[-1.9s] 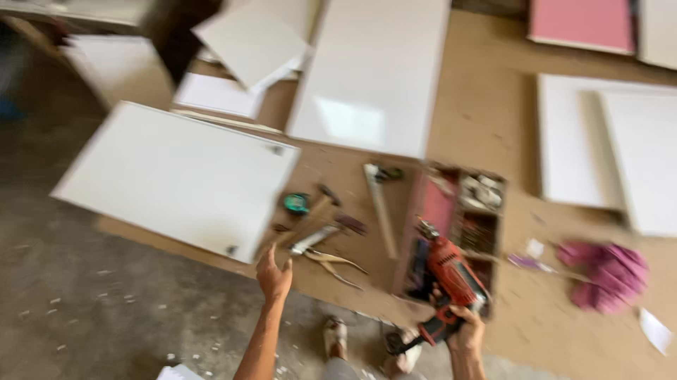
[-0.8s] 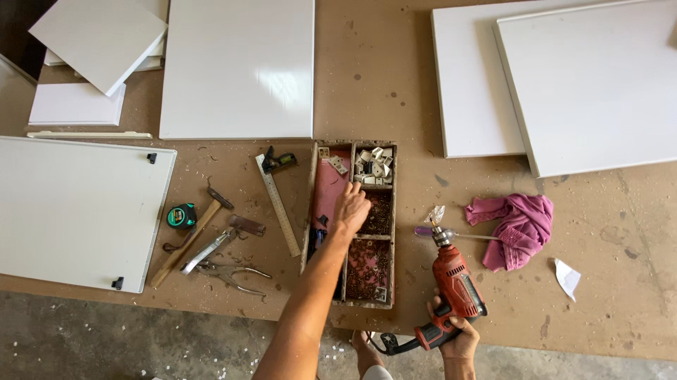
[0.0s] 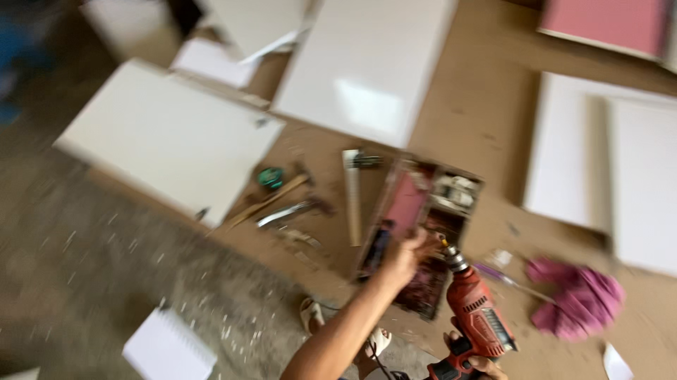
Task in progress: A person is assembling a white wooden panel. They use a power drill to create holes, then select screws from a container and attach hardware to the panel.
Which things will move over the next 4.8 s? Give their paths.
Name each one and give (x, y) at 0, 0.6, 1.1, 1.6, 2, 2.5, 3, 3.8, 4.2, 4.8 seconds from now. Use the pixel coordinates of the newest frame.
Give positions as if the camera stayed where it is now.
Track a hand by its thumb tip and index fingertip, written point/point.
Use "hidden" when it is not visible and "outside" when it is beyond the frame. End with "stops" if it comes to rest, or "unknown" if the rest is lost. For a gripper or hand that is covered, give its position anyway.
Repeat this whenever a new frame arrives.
red power drill: hidden hidden (302, 259) (209, 191) (189, 188) (181, 191) (180, 194) (181, 195) stops
left hand: (429, 236)/(426, 236) (299, 221)/(300, 224) (242, 226)/(243, 225) (211, 209)/(201, 205) (209, 211)/(206, 209) (208, 212)/(204, 210) stops

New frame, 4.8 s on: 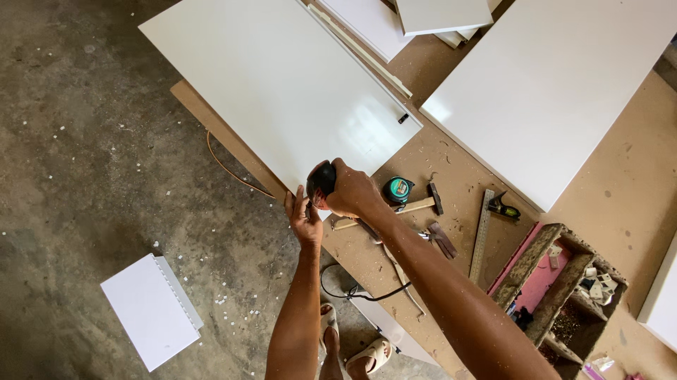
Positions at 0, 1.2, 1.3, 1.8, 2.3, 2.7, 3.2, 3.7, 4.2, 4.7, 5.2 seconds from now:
red power drill: (323, 185) outside outside outside outside outside outside outside outside (537, 320) (481, 251)
utility knife: (398, 232) (398, 232) (398, 232) (398, 232) (398, 232) (398, 232) (398, 232) (398, 232) (398, 232) (398, 232) (414, 233)
left hand: (312, 203)/(313, 197) (390, 240)/(405, 220) (480, 279)/(492, 277) (540, 310)/(557, 314) (567, 310)/(574, 312) (524, 312)/(543, 303) (573, 309)/(567, 309) (591, 322)/(602, 323) (583, 319)/(579, 326) (537, 247)/(531, 247) (404, 244)/(415, 240)
right hand: (325, 208)/(333, 178) outside outside outside outside outside outside outside outside (536, 371)/(514, 330) (477, 270)/(476, 259)

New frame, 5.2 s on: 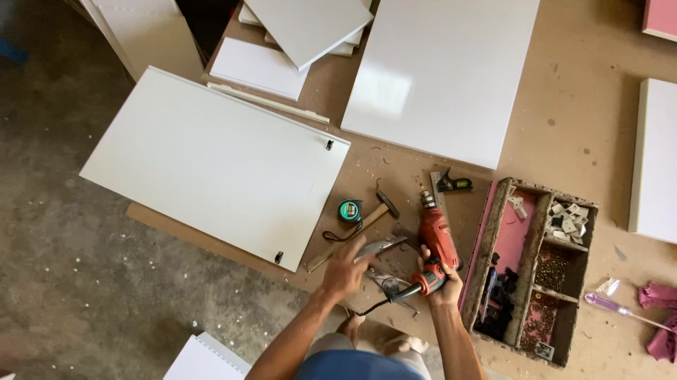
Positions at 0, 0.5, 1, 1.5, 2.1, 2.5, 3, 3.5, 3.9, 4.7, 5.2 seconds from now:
utility knife: (376, 249) (371, 252) (371, 252) (373, 245) (347, 253) (433, 276) (448, 317) (491, 378) (472, 359) outside outside
green tape measure: (349, 211) (342, 207) (338, 225) stops
small black plastic fitting: hidden hidden hidden hidden hidden (442, 306) (432, 332) (422, 338) (453, 354) (446, 358) (449, 362)
left hand: (366, 267)/(373, 259) (352, 214)/(347, 196) (343, 238)/(342, 223) (362, 269)/(366, 251) (340, 291)/(335, 278) (434, 331)/(432, 316) (438, 348)/(436, 335) (419, 350)/(421, 328) (450, 364)/(451, 353) (453, 375)/(441, 349) outside/(444, 354)
right hand: (440, 263)/(439, 249) (434, 266)/(436, 272) (482, 298)/(507, 283) (490, 298)/(496, 278) (509, 275)/(528, 261) (449, 317)/(441, 319) (435, 351)/(433, 336) outside/(477, 355) (458, 365)/(452, 365) outside/(485, 352) outside/(468, 364)

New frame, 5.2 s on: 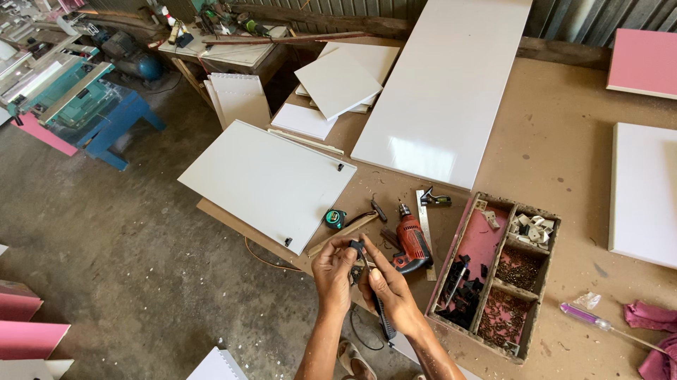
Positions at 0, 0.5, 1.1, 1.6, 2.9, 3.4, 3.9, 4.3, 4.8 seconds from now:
utility knife: (379, 299) (372, 276) (379, 258) hidden (386, 264) (377, 279) (386, 274) (392, 270) (495, 294)
small black plastic fitting: (355, 246) (356, 246) (352, 245) (351, 247) (355, 231) (353, 235) (352, 240) (372, 249) (421, 263)
left hand: (355, 254)/(356, 247) (356, 252)/(358, 249) (347, 251)/(348, 245) (352, 255)/(351, 248) (354, 240)/(353, 231) (348, 242)/(353, 237) (346, 244)/(350, 240) (370, 251)/(373, 248) (426, 271)/(427, 270)
right hand: (373, 277)/(363, 241) (366, 276)/(362, 245) (364, 263)/(358, 247) (362, 258)/(361, 257) (362, 253)/(374, 220) (368, 256)/(359, 235) (365, 254)/(355, 242) (384, 253)/(376, 250) (499, 264)/(485, 265)

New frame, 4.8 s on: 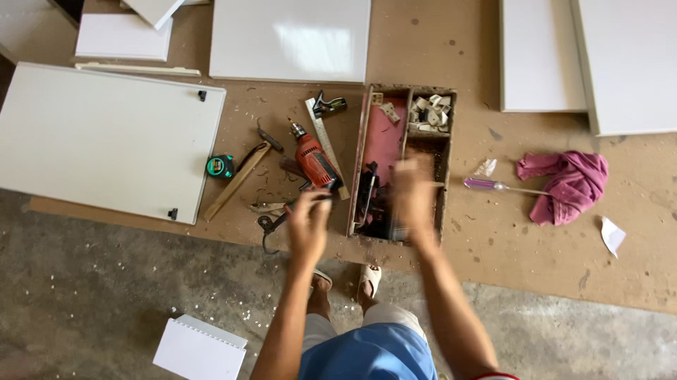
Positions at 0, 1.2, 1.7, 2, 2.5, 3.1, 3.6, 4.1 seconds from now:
utility knife: (400, 216) (482, 184) stops
small white plastic bracket: (394, 117) (394, 117) (394, 117) (396, 108) (400, 93) hidden hidden hidden
left hand: (328, 206)/(330, 202) (362, 217)/(366, 194) (361, 215)/(366, 199) (362, 216)/(367, 200) (362, 216)/(367, 201) (364, 218)/(368, 199) (369, 219)/(366, 209) (379, 218)/(370, 200)
right hand: (402, 173)/(388, 177) (387, 129)/(380, 117) (409, 115)/(391, 115) (402, 135)/(376, 108) (412, 125)/(399, 103) (420, 126)/(420, 110) (382, 183)/(385, 162) (473, 235)/(504, 220)

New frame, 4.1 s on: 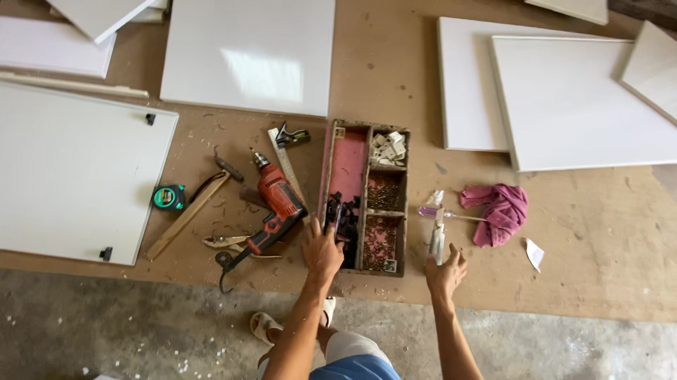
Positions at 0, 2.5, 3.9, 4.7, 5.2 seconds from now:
utility knife: (437, 239) hidden outside outside outside
small black plastic fitting: hidden (9, 303) outside (5, 309) (11, 308)
left hand: (344, 248)/(334, 230) (19, 319)/(11, 300) outside (5, 333)/(19, 304) (6, 332)/(23, 303)

